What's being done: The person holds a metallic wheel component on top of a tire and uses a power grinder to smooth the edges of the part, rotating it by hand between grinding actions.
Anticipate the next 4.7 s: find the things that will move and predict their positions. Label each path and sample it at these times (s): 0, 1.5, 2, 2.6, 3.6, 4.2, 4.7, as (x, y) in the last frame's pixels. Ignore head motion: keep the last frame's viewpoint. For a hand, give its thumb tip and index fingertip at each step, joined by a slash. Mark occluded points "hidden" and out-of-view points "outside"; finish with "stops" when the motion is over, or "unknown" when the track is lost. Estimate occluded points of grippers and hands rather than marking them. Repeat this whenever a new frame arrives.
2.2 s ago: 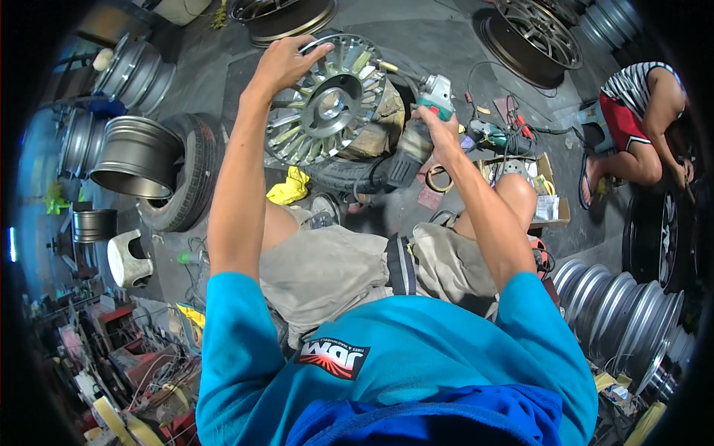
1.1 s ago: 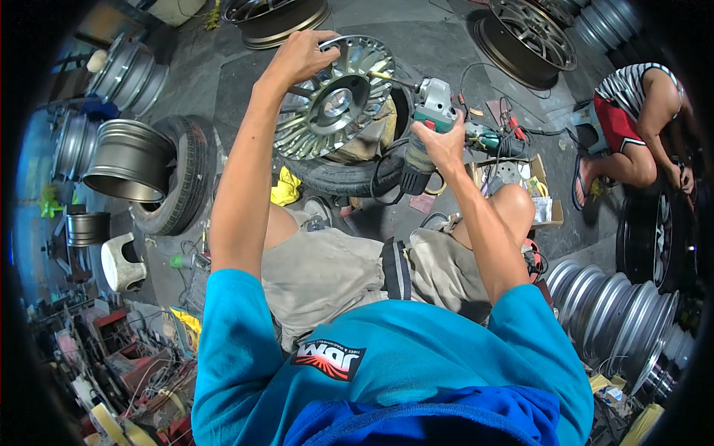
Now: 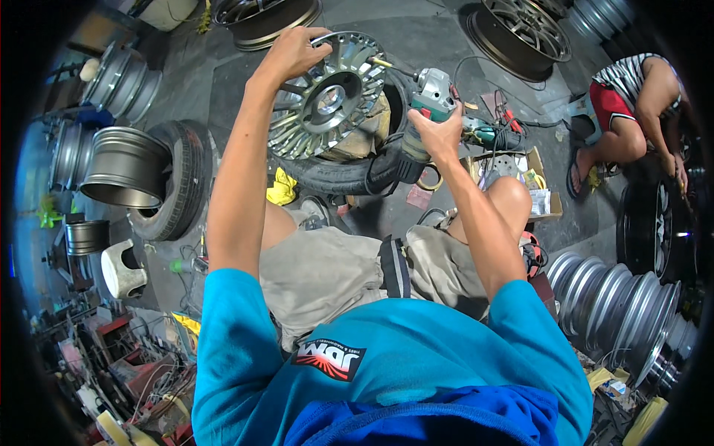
silver multi-spoke wheel face: (327, 97) (316, 99) (315, 99) (325, 95) (312, 112) stops
teal and grey power grinder: (424, 124) (407, 135) (408, 135) (434, 133) (416, 134) (417, 139) (411, 139)
left hand: (327, 47)/(328, 35) (306, 50)/(306, 38) (301, 52)/(301, 39) (316, 58)/(299, 54) stops
right hand: (412, 109)/(450, 98) (404, 118)/(407, 114) (403, 117)/(402, 114) (423, 118)/(437, 111) (401, 122)/(431, 112) (406, 124)/(431, 118) (400, 124)/(429, 118)

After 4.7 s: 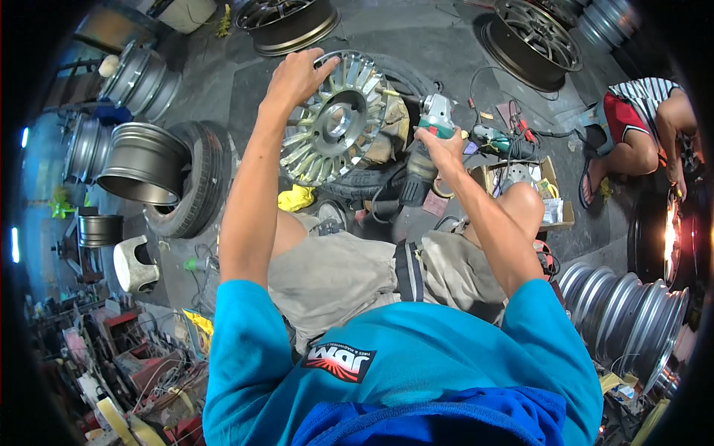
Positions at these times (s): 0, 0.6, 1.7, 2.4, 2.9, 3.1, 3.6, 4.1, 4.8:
silver multi-spoke wheel face: (335, 118) (336, 119) (328, 118) (330, 118) (325, 121) (315, 125) (339, 118) stops
teal and grey power grinder: (428, 146) (425, 149) (421, 156) (421, 154) (421, 158) (434, 155) (461, 142) (452, 148) (415, 141)
left hand: (338, 61)/(322, 57) (339, 62)/(323, 57) (322, 61)/(309, 60) (328, 58)/(313, 61) (305, 48)/(302, 69) (290, 55)/(291, 80) (330, 42)/(326, 67) (352, 56)/(343, 65) (341, 58)/(339, 74)
right hand: (418, 130)/(446, 126) (416, 135)/(439, 128) (413, 137)/(415, 141) (413, 138)/(417, 139) (412, 140)/(418, 141) (429, 136)/(431, 137) (454, 128)/(459, 122) (436, 143)/(451, 125) (398, 144)/(423, 117)

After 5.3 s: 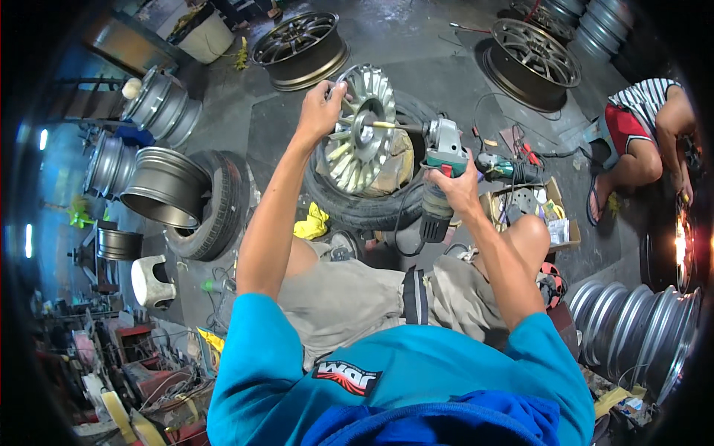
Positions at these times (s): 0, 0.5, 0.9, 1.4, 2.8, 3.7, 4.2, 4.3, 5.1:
teal and grey power grinder: (443, 173) (428, 170) (423, 170) (417, 168) (420, 183) (422, 204) (417, 209) (419, 205) (409, 224)
left hand: (344, 85)/(346, 97) (335, 76)/(352, 91) (316, 76)/(349, 90) (319, 75)/(349, 90) (321, 84)/(344, 97) (314, 108)/(343, 120) (314, 109)/(344, 120) (311, 113)/(342, 122) (298, 117)/(337, 122)
right hand: (429, 173)/(447, 153) (413, 170)/(435, 151) (405, 171)/(432, 148) (402, 169)/(428, 145) (412, 173)/(407, 173) (406, 201)/(433, 182) (399, 207)/(425, 184) (402, 203)/(427, 183) (391, 223)/(417, 202)

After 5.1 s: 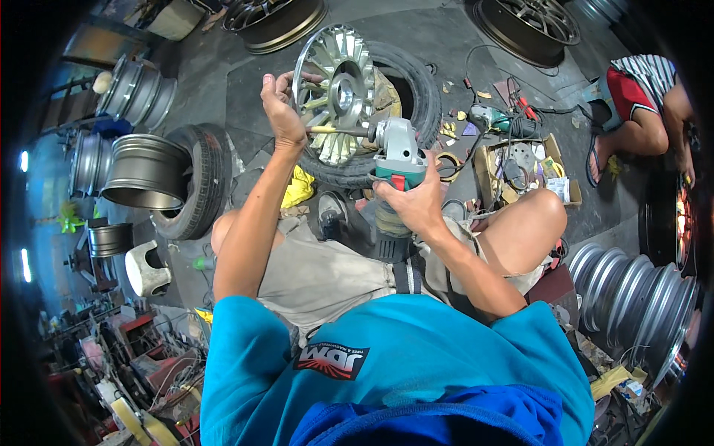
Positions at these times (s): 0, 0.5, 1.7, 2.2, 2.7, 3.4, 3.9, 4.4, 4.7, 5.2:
silver multi-spoke wheel face: (337, 95) (336, 96) (322, 95) (326, 93) (334, 91) (340, 90) (342, 89) (338, 88) stops
teal and grey power grinder: (396, 182) (396, 177) (378, 172) (394, 152) (408, 150) (407, 151) (405, 151) (401, 154) (392, 166) (402, 165)
left hand: (263, 76)/(308, 76) (267, 79)/(308, 80) (246, 74)/(289, 73) (259, 66)/(302, 72) (273, 59)/(313, 70) (280, 61)/(319, 71) (282, 59)/(322, 70) (274, 57)/(314, 64) (268, 58)/(308, 64) (267, 55)/(308, 63)
right hand: (375, 182)/(403, 157) (376, 175)/(404, 150) (368, 161)/(366, 159) (378, 148)/(394, 133) (387, 151)/(418, 125) (389, 151)/(419, 125) (388, 151)/(413, 130) (392, 146)/(391, 139) (381, 157)/(380, 149) (385, 161)/(406, 142)

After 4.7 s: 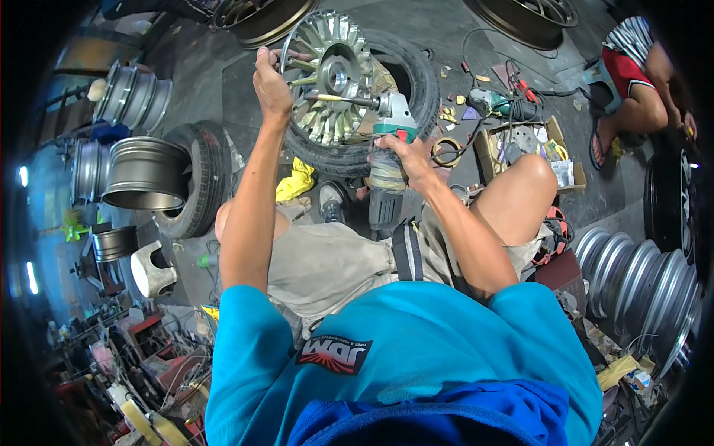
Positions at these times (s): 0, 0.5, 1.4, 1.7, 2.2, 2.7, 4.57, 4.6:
teal and grey power grinder: (390, 153) (400, 151) (411, 134) (415, 126) (405, 133) (404, 129) (410, 138) (408, 140)
left hand: (258, 50)/(300, 54) (257, 47)/(300, 53) (268, 45)/(306, 53) (273, 41)/(312, 49) (270, 42)/(311, 51) (272, 39)/(314, 49) (269, 47)/(310, 52) (269, 46)/(311, 52)
right hand: (378, 143)/(377, 135) (383, 147)/(403, 128) (393, 135)/(420, 106) (398, 126)/(420, 104) (387, 133)/(417, 107) (384, 132)/(415, 101) (389, 140)/(422, 109) (388, 140)/(420, 109)

